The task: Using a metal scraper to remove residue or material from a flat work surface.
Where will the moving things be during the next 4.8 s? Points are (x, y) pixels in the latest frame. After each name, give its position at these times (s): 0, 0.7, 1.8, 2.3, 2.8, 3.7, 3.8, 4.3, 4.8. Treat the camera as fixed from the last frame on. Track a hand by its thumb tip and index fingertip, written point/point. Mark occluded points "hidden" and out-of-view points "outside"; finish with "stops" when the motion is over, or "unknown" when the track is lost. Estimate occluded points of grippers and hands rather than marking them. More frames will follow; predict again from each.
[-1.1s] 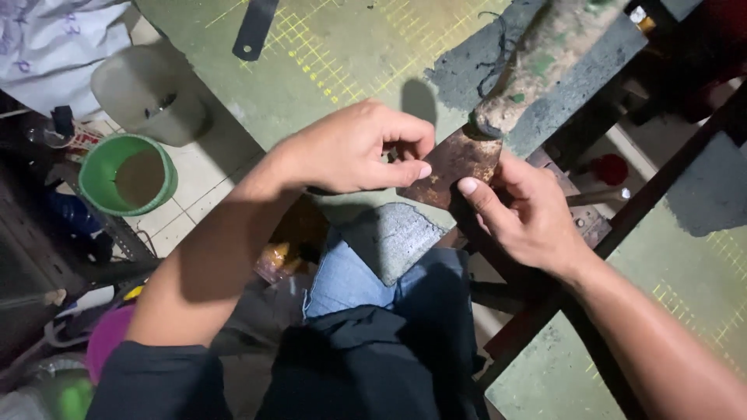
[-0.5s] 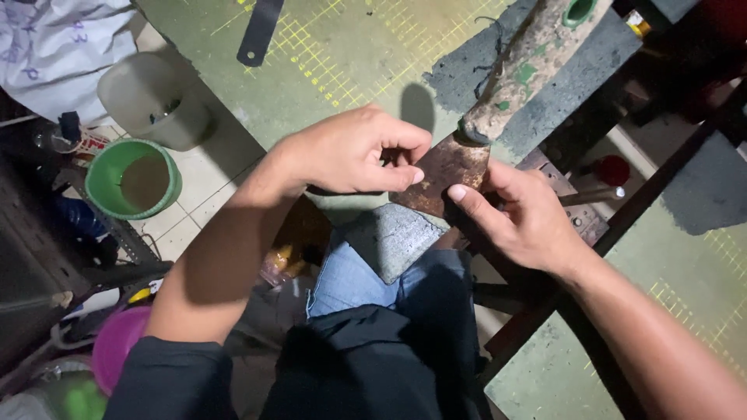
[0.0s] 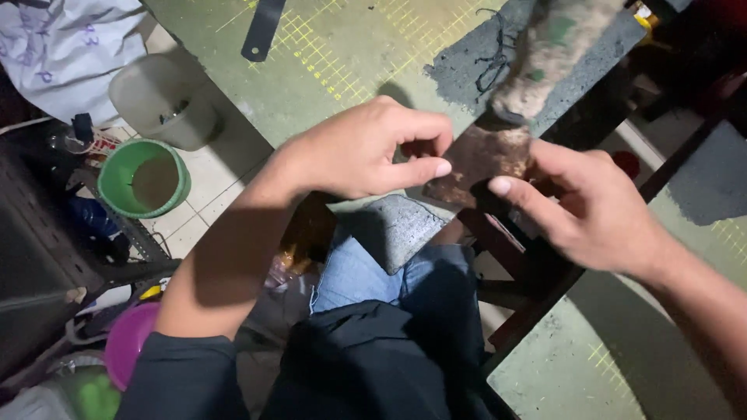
rusty metal scraper with green handle: (511, 110) (476, 115) (470, 113) (464, 99) (467, 102) (446, 88) (425, 84) (416, 102) (421, 82)
left hand: (444, 168)/(428, 172) (415, 165)/(401, 167) (404, 165)/(405, 171) (406, 154)/(403, 156) (403, 156)/(398, 158) (398, 157)/(392, 162) (387, 158)/(376, 158) (384, 173)/(356, 171) (385, 161)/(364, 166)
right hand: (497, 191)/(479, 169) (453, 180)/(454, 178) (446, 176)/(469, 191) (454, 165)/(472, 180) (439, 165)/(463, 183) (445, 162)/(438, 160) (427, 156)/(427, 161) (416, 164)/(410, 160) (429, 155)/(413, 148)

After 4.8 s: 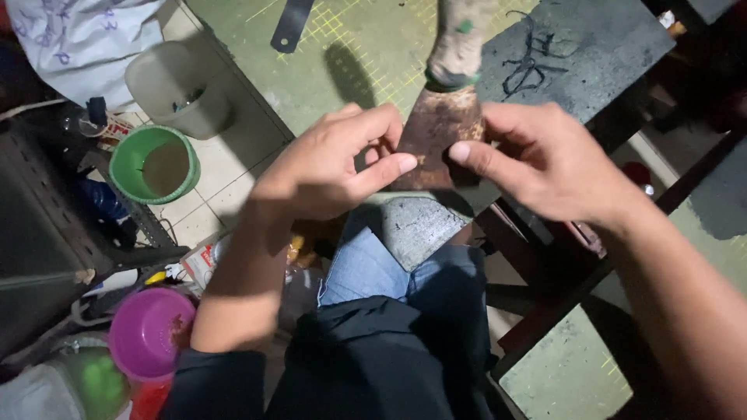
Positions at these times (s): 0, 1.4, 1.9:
rusty metal scraper with green handle: (452, 82) (419, 77) (421, 96)
left hand: (409, 159)/(387, 163) (384, 170)/(372, 168) (384, 171)/(368, 170)
right hand: (455, 156)/(438, 148) (417, 147)/(431, 164) (414, 160)/(436, 175)

